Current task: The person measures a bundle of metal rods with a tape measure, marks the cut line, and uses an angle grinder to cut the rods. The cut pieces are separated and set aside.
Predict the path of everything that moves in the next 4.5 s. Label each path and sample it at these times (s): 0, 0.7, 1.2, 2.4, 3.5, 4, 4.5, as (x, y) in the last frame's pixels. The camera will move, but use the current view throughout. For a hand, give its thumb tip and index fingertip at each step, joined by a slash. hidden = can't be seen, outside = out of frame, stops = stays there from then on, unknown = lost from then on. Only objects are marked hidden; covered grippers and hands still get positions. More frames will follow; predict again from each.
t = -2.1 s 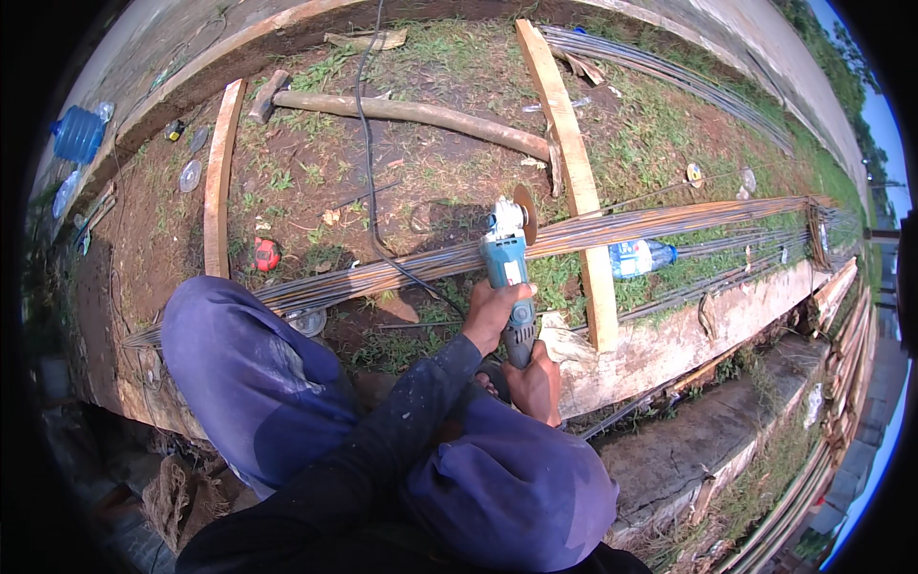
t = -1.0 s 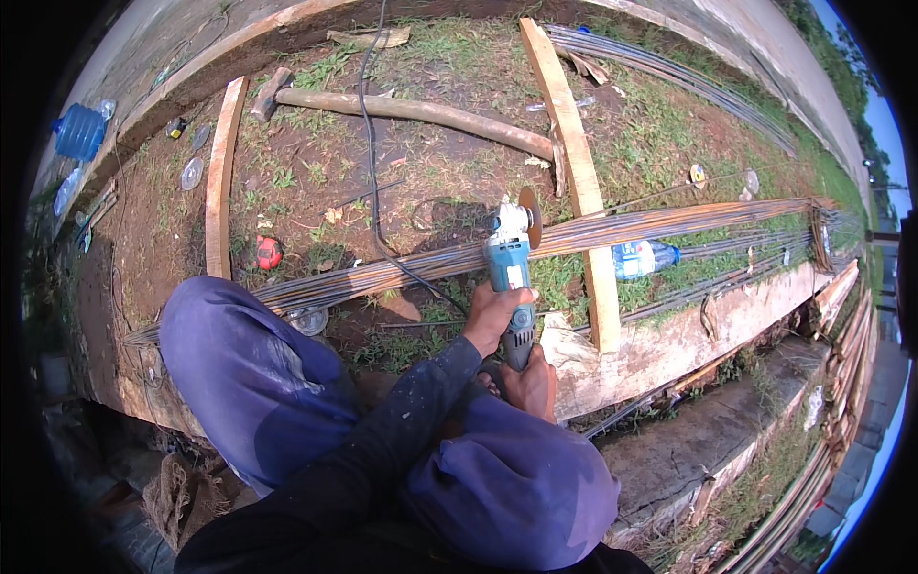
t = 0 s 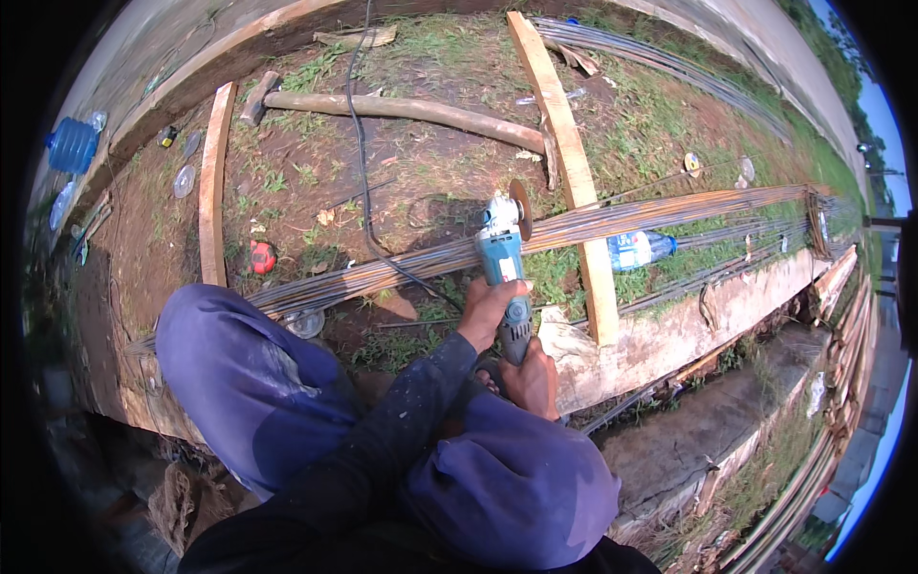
teal angle grinder: (502, 263) (499, 263) (505, 267) (508, 286) stops
left hand: (525, 285)/(520, 283) (526, 288)/(517, 283) (532, 295)/(523, 284) (534, 312)/(526, 306) stops
right hand: (507, 361)/(526, 354) (503, 364)/(522, 356) (503, 364)/(525, 360) (507, 379)/(530, 375) stops

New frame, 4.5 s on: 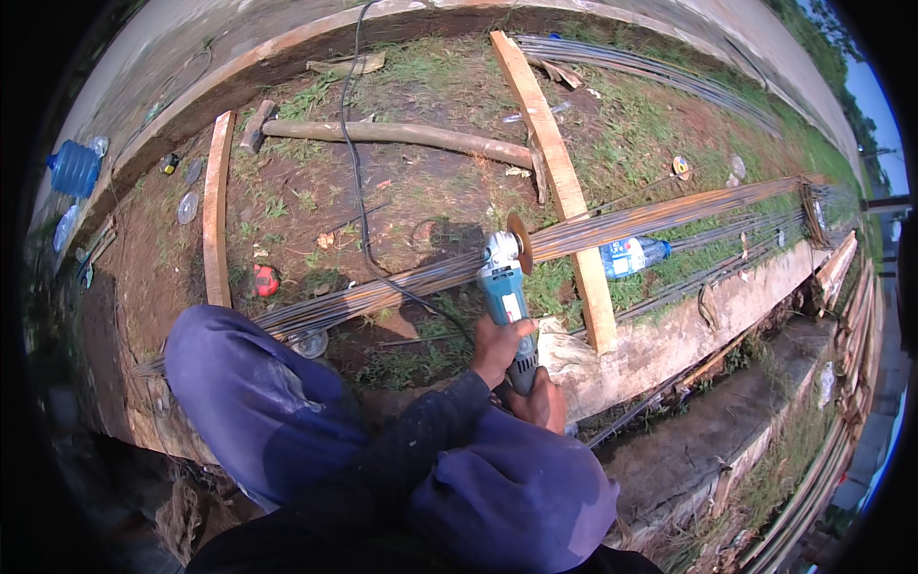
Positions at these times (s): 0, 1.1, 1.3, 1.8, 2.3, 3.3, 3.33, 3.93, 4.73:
teal angle grinder: (505, 298) (513, 318) (507, 308) (500, 284) (507, 315) (500, 295) (502, 299) (509, 321) (497, 284)
left hand: (534, 323)/(524, 318) (537, 346)/(530, 338) (532, 335)/(527, 329) (528, 309)/(520, 302) (536, 342)/(528, 335) (528, 320)/(520, 313) (529, 322)/(520, 316) (535, 345)/(526, 341) (526, 307)/(518, 306)
right hand: (511, 389)/(533, 386) (517, 407)/(536, 400) (514, 400)/(534, 394) (508, 378)/(530, 373) (513, 403)/(533, 397) (509, 385)/(529, 380) (508, 388)/(529, 382) (513, 408)/(531, 397) (506, 378)/(526, 374)

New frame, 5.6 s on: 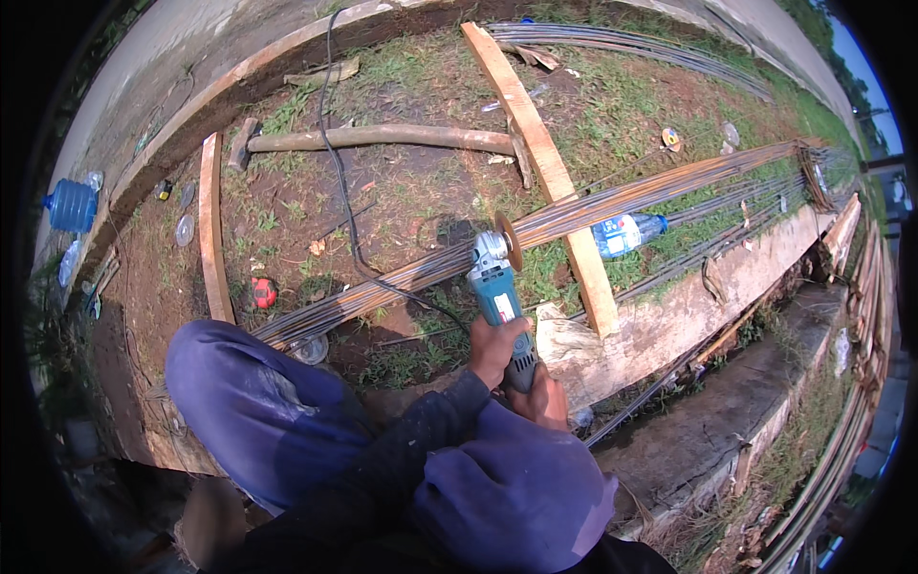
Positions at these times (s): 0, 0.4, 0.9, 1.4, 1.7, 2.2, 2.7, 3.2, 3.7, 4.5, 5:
left hand: (526, 320)/(518, 317) (516, 304)/(512, 302) (528, 331)/(519, 329) (516, 303)/(511, 304) (519, 306)/(512, 303) (528, 331)/(519, 330) (520, 313)/(515, 311) stops

